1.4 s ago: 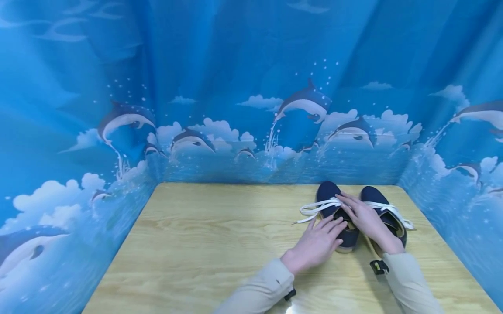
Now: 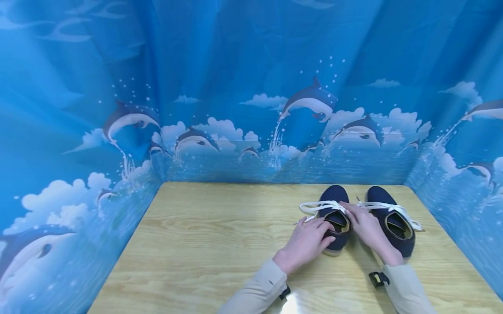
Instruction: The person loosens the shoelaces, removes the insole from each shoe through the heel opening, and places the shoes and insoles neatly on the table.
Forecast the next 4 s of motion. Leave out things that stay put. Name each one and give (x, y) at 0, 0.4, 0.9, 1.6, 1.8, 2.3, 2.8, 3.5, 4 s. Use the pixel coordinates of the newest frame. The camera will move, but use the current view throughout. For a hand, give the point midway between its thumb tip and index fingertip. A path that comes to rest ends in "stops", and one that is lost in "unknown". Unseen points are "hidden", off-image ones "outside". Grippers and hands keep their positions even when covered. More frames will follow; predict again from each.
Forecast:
navy canvas shoe with white laces: (334, 217) (329, 220) (327, 222) (327, 220) (326, 220) (322, 221) (317, 224) stops
left hand: (334, 234) (323, 233) (318, 231) (322, 224) (320, 224) (310, 224) (306, 225) (303, 224) (303, 222)
right hand: (343, 207) (338, 212) (338, 211) (346, 211) (345, 213) (340, 218) (337, 222) (330, 223) (326, 221)

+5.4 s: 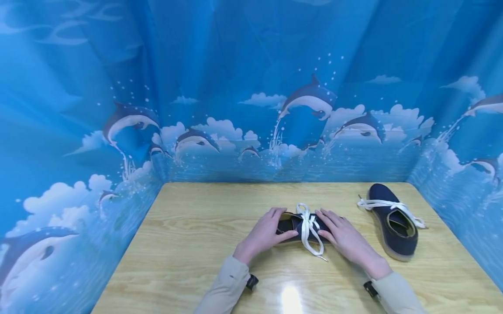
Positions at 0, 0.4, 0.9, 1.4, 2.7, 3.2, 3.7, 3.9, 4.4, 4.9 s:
navy canvas shoe with white laces: (304, 227) (300, 228) (294, 229) (289, 232) (283, 232) stops
left hand: (291, 220) (286, 220) (281, 222) (275, 224) (267, 225) (267, 225) (267, 225) (267, 221) (278, 232) (276, 232)
right hand: (317, 222) (312, 223) (307, 225) (301, 227) (291, 228) stops

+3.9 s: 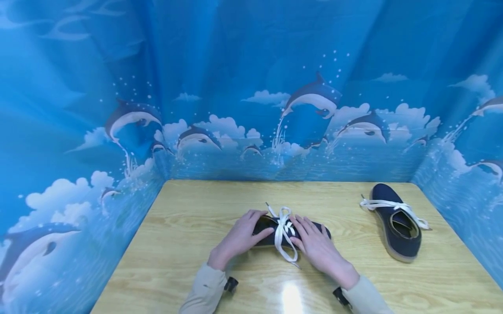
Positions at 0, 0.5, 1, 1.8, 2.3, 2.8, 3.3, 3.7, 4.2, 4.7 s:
left hand: (269, 220) (279, 231) (278, 231) (271, 221) (267, 222) (273, 225) (261, 208) (261, 215) (275, 222) (271, 217)

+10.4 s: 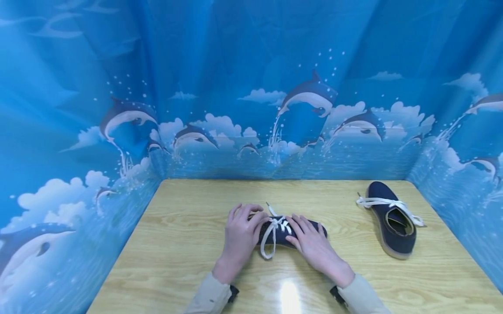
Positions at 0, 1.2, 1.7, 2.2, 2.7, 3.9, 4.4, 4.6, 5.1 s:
left hand: (267, 218) (271, 225) (267, 210) (279, 219) (272, 211) (277, 224) (284, 228) (279, 221) (277, 227)

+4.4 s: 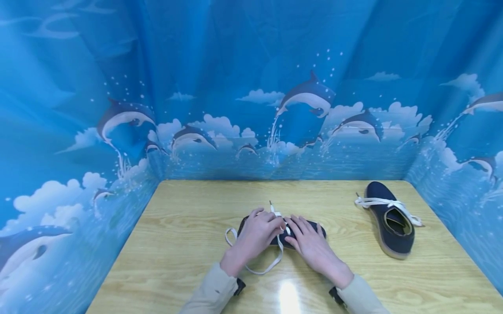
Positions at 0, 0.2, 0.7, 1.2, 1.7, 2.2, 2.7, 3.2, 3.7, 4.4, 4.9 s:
left hand: (283, 229) (278, 221) (276, 227) (275, 227) (274, 228) (277, 229) (265, 213) (265, 223) (272, 227) (264, 213) (271, 232)

